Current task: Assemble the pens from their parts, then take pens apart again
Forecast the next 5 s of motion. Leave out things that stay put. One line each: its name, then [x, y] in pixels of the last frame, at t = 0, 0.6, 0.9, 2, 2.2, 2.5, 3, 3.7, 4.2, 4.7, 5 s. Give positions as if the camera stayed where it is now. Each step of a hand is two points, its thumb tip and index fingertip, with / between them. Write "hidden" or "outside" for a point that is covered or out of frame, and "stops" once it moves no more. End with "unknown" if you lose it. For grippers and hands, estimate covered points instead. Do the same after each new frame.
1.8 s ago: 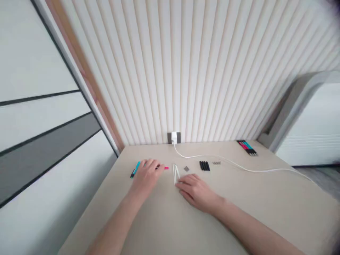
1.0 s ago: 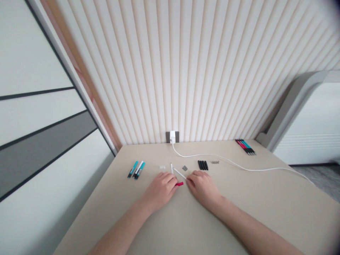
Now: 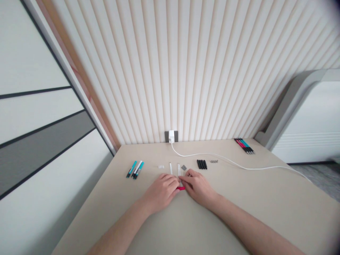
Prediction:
pink pen barrel: [181, 188] [178, 185] [177, 182] [179, 180] [179, 174] [182, 175] [181, 178] [189, 174] [186, 180] [182, 180] [181, 182]
left hand: [179, 189]/[181, 189] [178, 186]/[177, 188] [177, 184]/[176, 186] [177, 183]/[177, 183] [165, 170]/[167, 165] [156, 167]/[160, 162] [159, 167]/[160, 166] [163, 169]/[165, 166] [175, 180]/[179, 177] [175, 182]/[183, 174] [177, 183]/[182, 178]
right hand: [184, 181]/[179, 182] [187, 178]/[187, 181] [190, 175]/[187, 177] [181, 183]/[176, 179] [185, 176]/[183, 175] [191, 168]/[188, 171] [188, 171]/[185, 174] [187, 173]/[185, 175] [184, 183]/[178, 182] [183, 184]/[176, 182] [182, 187]/[178, 189]

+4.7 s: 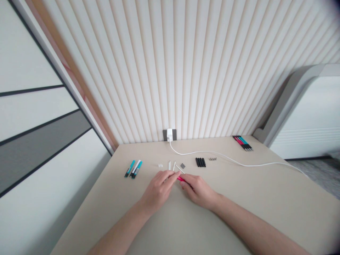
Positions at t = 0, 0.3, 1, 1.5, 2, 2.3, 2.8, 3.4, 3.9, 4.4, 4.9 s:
pink pen barrel: [182, 179] [180, 181] [168, 172] [173, 182] [176, 181] [176, 181] [174, 179] [172, 177] [173, 178] [170, 173] [171, 175]
white ink refill: [181, 170] [181, 170] [182, 170] [182, 170] [187, 167] [188, 165] [185, 174] [181, 175] [179, 178] [178, 170] [179, 172]
left hand: [174, 181]/[183, 173] [177, 182]/[182, 177] [169, 175]/[172, 170] [175, 181]/[179, 177] [176, 181]/[180, 177] [178, 182]/[180, 179] [176, 180]/[177, 178] [174, 178]/[174, 179] [173, 178]/[175, 177] stops
right hand: [182, 184]/[175, 182] [181, 186]/[177, 189] [187, 175]/[185, 178] [189, 174]/[188, 177] [193, 169]/[190, 169] [188, 167]/[186, 167] [181, 177]/[180, 173] [184, 176]/[184, 178] [183, 178]/[183, 184] [186, 171]/[183, 172] [188, 176]/[188, 180]

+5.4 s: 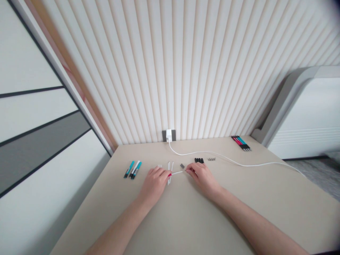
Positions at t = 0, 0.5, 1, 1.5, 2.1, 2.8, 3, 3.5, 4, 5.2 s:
pink pen barrel: [169, 175] [170, 175] [170, 175] [170, 175] [169, 175] [170, 175] [170, 175] [171, 177] [173, 183] [176, 178]
white ink refill: [177, 172] [178, 173] [178, 173] [178, 174] [177, 173] [177, 173] [178, 174] [178, 176] [180, 181] [185, 178]
left hand: [168, 177]/[172, 175] [169, 178]/[172, 176] [169, 178]/[172, 177] [169, 179]/[172, 177] [168, 177]/[172, 175] [169, 177]/[172, 175] [168, 177]/[172, 176] [172, 179]/[174, 175] [176, 185]/[177, 177] [175, 183]/[176, 176]
right hand: [188, 170]/[187, 172] [188, 171]/[187, 173] [187, 172]/[187, 174] [186, 173]/[185, 175] [188, 171]/[186, 173] [188, 170]/[186, 173] [188, 171]/[186, 174] [185, 176]/[182, 176] [182, 183]/[176, 179] [184, 179]/[182, 179]

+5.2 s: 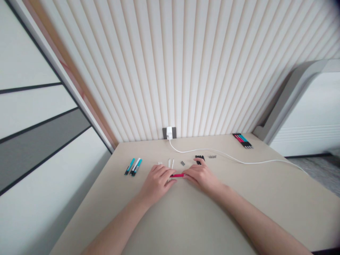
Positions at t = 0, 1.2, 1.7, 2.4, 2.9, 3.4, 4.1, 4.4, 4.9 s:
pink pen barrel: [177, 176] [175, 170] [173, 168] [173, 168] [171, 165] [171, 165] [174, 169] stops
white ink refill: [185, 175] [187, 169] [187, 166] [187, 165] [185, 161] [184, 161] hidden hidden hidden
black pen grip: [197, 158] [197, 158] [197, 158] [196, 160] [199, 156] [199, 157] [190, 166] stops
small metal spring: hidden hidden [192, 166] [191, 165] [189, 159] [189, 160] hidden hidden hidden
left hand: [175, 180]/[176, 174] [170, 173]/[170, 173] [167, 171]/[168, 170] [168, 171]/[168, 171] [166, 169]/[166, 169] [166, 170]/[166, 169] [168, 172]/[169, 171] stops
right hand: [185, 176]/[182, 176] [187, 173]/[183, 168] [197, 165]/[194, 159] [195, 164]/[193, 163] [202, 153]/[198, 156] [195, 158]/[192, 158] [189, 169]/[187, 163] [190, 170]/[189, 164] [193, 169]/[192, 172]

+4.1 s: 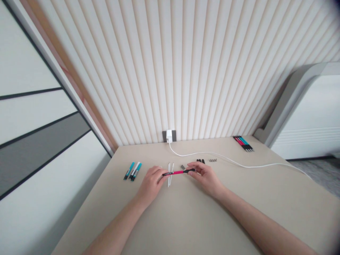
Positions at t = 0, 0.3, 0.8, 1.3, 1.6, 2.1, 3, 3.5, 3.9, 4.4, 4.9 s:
right hand: [189, 173]/[187, 166] [190, 174]/[189, 168] [193, 173]/[192, 176] [193, 174]/[193, 179] [194, 175]/[191, 173] [194, 175]/[191, 174] [195, 172]/[198, 185] [194, 175]/[197, 186] [194, 176]/[193, 179] [209, 158]/[206, 156] [211, 160]/[208, 160]

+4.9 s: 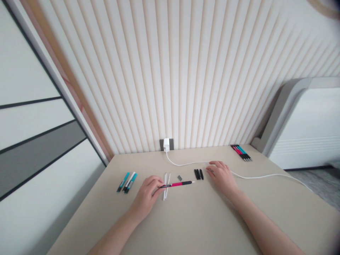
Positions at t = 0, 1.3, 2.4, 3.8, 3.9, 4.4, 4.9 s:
black pen grip: [186, 183] [186, 179] [188, 183] [187, 186] [187, 186] [184, 189] [175, 202]
metal pen tip cone: hidden [193, 178] [194, 183] [194, 185] [194, 186] [190, 192] [178, 212]
left hand: [163, 188]/[163, 190] [163, 187]/[163, 187] [165, 189]/[164, 189] [164, 189]/[164, 190] [165, 189]/[164, 189] [163, 183]/[161, 176] [174, 188]/[172, 185]
right hand: [209, 170]/[206, 170] [193, 181]/[190, 182] [194, 182]/[192, 187] [194, 188]/[189, 187] [194, 188]/[189, 187] [188, 194]/[185, 193] [179, 202]/[177, 201]

